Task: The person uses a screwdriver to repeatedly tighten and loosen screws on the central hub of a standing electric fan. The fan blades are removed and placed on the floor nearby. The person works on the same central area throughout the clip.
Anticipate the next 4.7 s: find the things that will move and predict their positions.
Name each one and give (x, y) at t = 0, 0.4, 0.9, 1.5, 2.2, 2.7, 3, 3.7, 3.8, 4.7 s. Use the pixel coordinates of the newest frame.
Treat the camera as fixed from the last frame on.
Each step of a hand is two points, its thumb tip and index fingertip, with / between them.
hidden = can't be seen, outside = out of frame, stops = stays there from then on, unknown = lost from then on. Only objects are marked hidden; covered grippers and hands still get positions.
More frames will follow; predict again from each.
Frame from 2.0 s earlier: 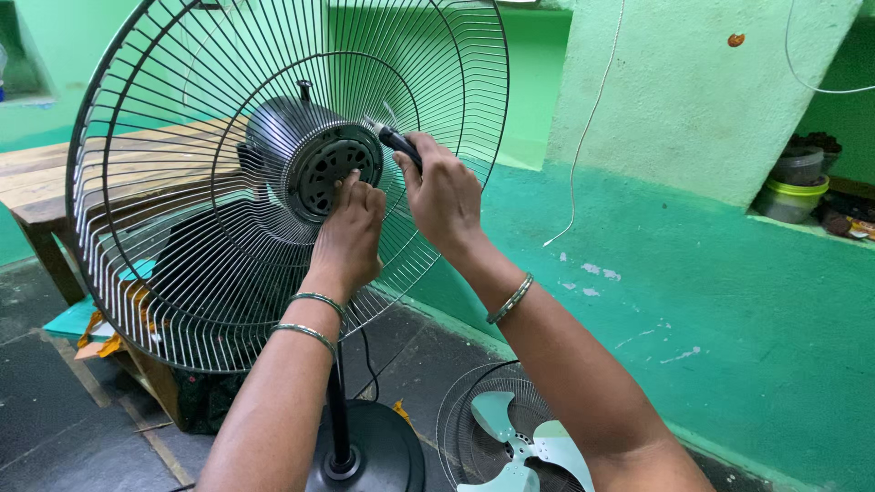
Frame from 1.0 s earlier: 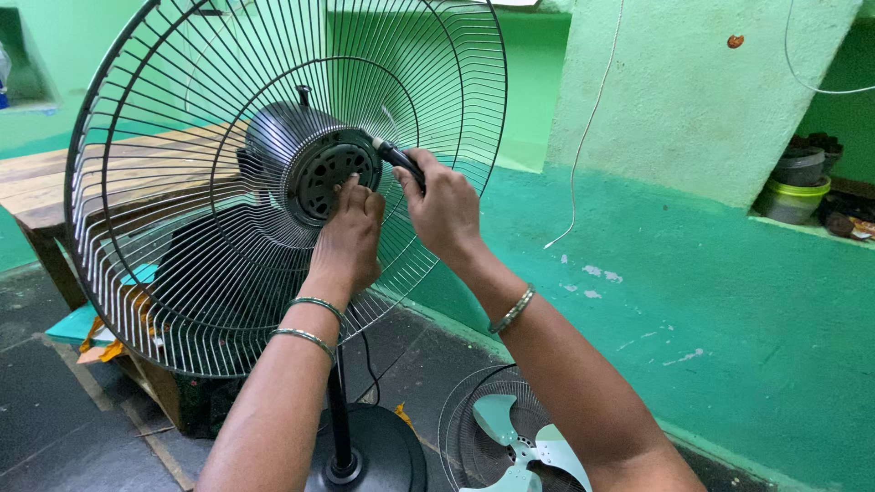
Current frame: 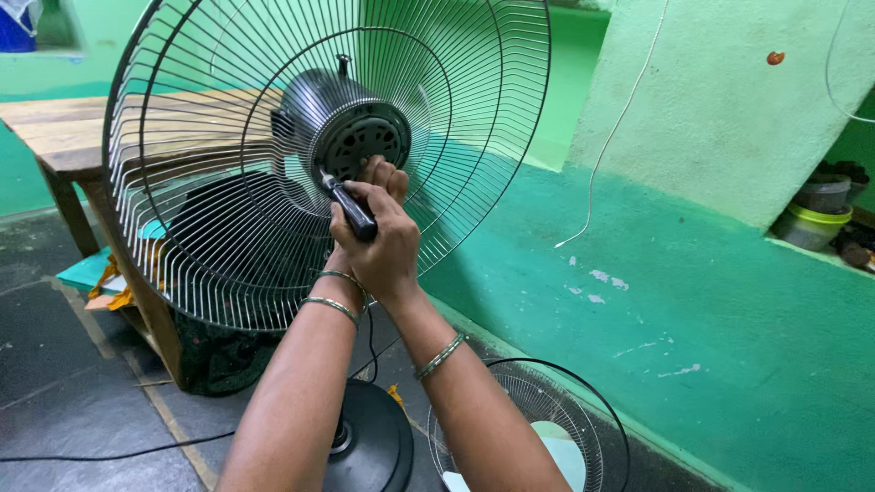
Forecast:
black-handled screwdriver: (347, 204) (346, 206) (350, 201) (353, 199) (338, 198) (336, 191) (333, 189) (349, 183) (348, 184) (397, 137)
left hand: (388, 194)/(391, 190) (386, 191)/(390, 189) (384, 192)/(385, 193) (381, 195)/(384, 185) (387, 196)/(392, 187) (391, 193)/(393, 182) (389, 192)/(387, 183) (404, 186)/(414, 176) (412, 202)/(404, 176) (388, 221)/(397, 172)
right hand: (334, 209)/(350, 188) (338, 219)/(345, 192) (351, 222)/(349, 195) (345, 208)/(354, 192) (343, 222)/(339, 198) (353, 226)/(334, 196) (342, 215)/(336, 193) (338, 184)/(355, 175) (340, 191)/(355, 177) (393, 141)/(407, 132)

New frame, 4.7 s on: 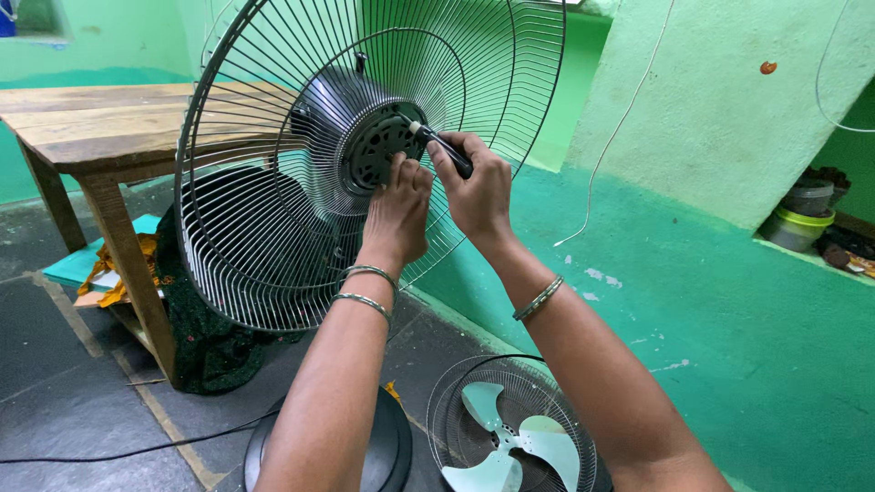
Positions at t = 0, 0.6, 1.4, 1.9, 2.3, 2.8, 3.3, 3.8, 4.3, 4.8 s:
black-handled screwdriver: (435, 141) (436, 140) (425, 132) (425, 132) (425, 137) (455, 185) (459, 181) (457, 180) (453, 179) (448, 175)
left hand: (410, 221)/(422, 174) (408, 223)/(421, 172) (413, 220)/(424, 174) (414, 220)/(420, 176) (412, 226)/(422, 178) (392, 205)/(413, 163) (412, 197)/(418, 198) (414, 193)/(427, 194) (412, 192)/(422, 200) (415, 190)/(428, 195)
right hand: (432, 144)/(443, 136) (432, 142)/(441, 137) (427, 151)/(443, 128) (424, 146)/(447, 139) (424, 139)/(440, 172) (454, 191)/(462, 199) (459, 193)/(469, 185) (455, 193)/(467, 183) (452, 192)/(466, 183) (445, 186)/(460, 184)

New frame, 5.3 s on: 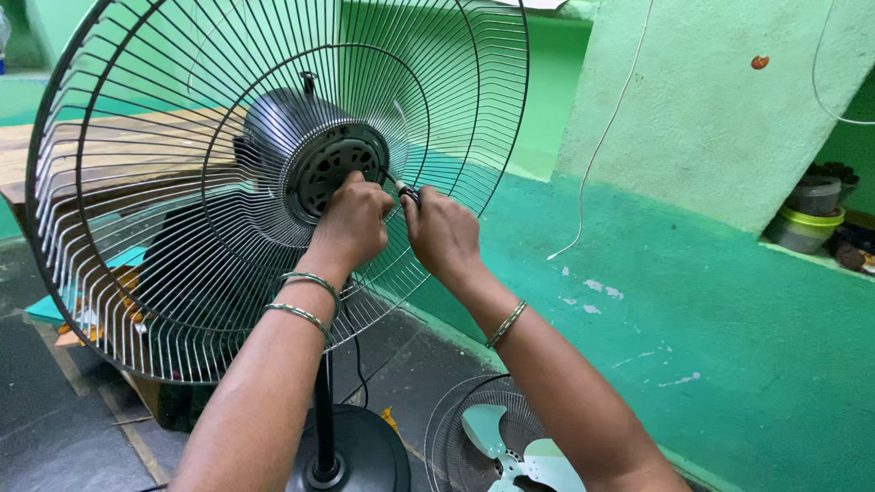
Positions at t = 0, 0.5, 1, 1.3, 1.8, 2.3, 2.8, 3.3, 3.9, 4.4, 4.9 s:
black-handled screwdriver: (407, 193) (402, 195) (423, 226) (367, 228) (292, 281) (321, 163) (333, 165) (334, 161) (339, 162) (342, 158) (337, 147)
left hand: (372, 215)/(382, 220) (376, 215)/(391, 214) (365, 220)/(396, 191) (358, 242)/(373, 237) (298, 297)/(277, 275) (313, 195)/(310, 158) (329, 197)/(314, 161) (304, 199)/(314, 154) (319, 192)/(320, 154) (326, 184)/(337, 148) (337, 172)/(318, 160)
right hand: (405, 198)/(423, 209) (409, 187)/(393, 214) (428, 219)/(416, 229) (368, 237)/(360, 239) (361, 231)/(368, 194) (374, 228)/(363, 212) (361, 236)/(352, 217) (346, 223)/(345, 211) (344, 230)/(345, 203) (337, 223)/(342, 203) (335, 218)/(341, 188)

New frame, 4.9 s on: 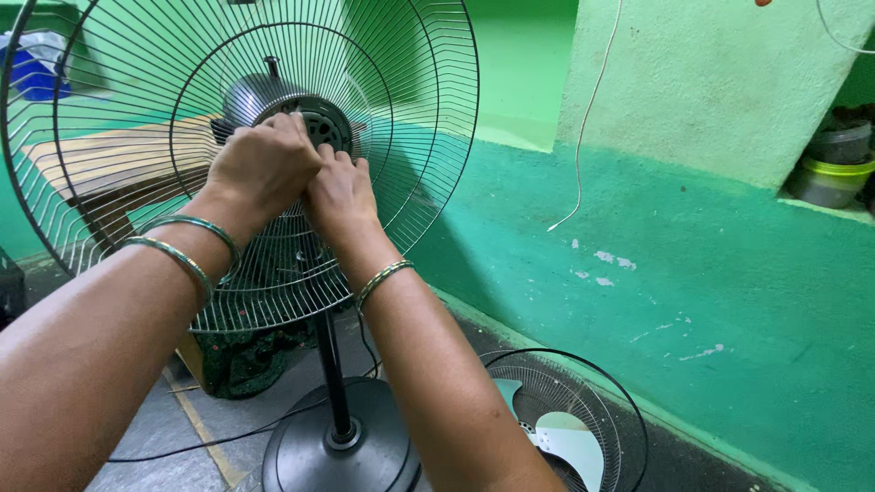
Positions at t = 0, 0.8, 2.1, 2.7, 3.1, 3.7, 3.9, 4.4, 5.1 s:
black-handled screwdriver: (293, 116) (289, 123) (260, 199) (264, 201) (265, 199) (273, 199) (273, 197) (267, 184) (244, 193)
left hand: (296, 141)/(277, 130) (277, 148)/(261, 148) (269, 222)/(247, 217) (275, 219)/(252, 215) (278, 217)/(257, 216) (290, 213)/(258, 207) (288, 212)/(259, 207) (277, 220)/(258, 194) (253, 220)/(222, 200)
right hand: (304, 187)/(310, 159) (323, 183)/(319, 172) (335, 194)/(329, 171) (332, 191)/(328, 174) (332, 191)/(328, 174) (325, 193)/(325, 176) (327, 191)/(325, 176) (337, 185)/(334, 171) (308, 197)/(314, 153)

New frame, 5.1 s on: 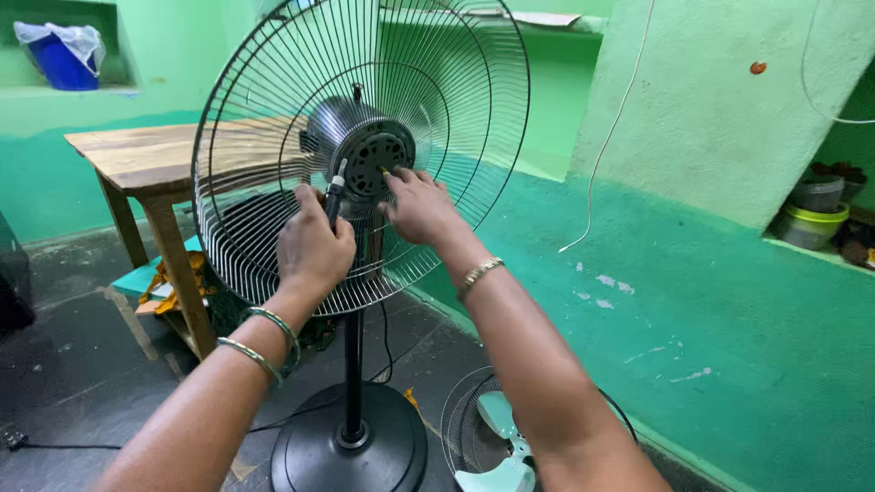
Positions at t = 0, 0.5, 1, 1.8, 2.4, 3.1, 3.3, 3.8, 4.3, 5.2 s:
black-handled screwdriver: (335, 194) (403, 224) (410, 160) (395, 137) (395, 136) (393, 143) (394, 145) (397, 140) (404, 147) (399, 149)
left hand: (339, 218)/(316, 198) (407, 261)/(378, 210) (385, 219)/(395, 166) (378, 219)/(396, 175) (377, 224)/(399, 176) (380, 231)/(399, 179) (383, 231)/(398, 169) (384, 233)/(400, 181) stops
right hand: (378, 203)/(384, 166) (394, 226)/(410, 215) (415, 175)/(425, 157) (421, 162)/(409, 128) (422, 166)/(408, 131) (415, 173)/(406, 143) (410, 177)/(404, 151) (410, 165)/(409, 147) (401, 154)/(419, 145) (399, 150)/(410, 163)

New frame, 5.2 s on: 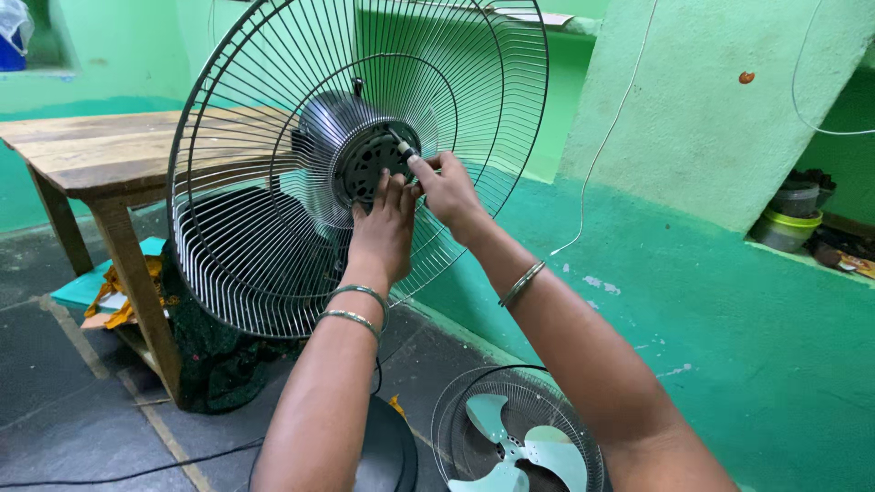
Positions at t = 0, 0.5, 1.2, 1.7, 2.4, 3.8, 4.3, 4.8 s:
black-handled screwdriver: (410, 154) (441, 179) (441, 181) (436, 185) (444, 184) (426, 163) (416, 153) (414, 150)
right hand: (412, 155)/(420, 169) (443, 191)/(455, 180) (444, 196)/(454, 185) (436, 184)/(449, 194) (442, 196)/(457, 189) (432, 180)/(441, 167) (419, 169)/(432, 147) (412, 161)/(428, 160)

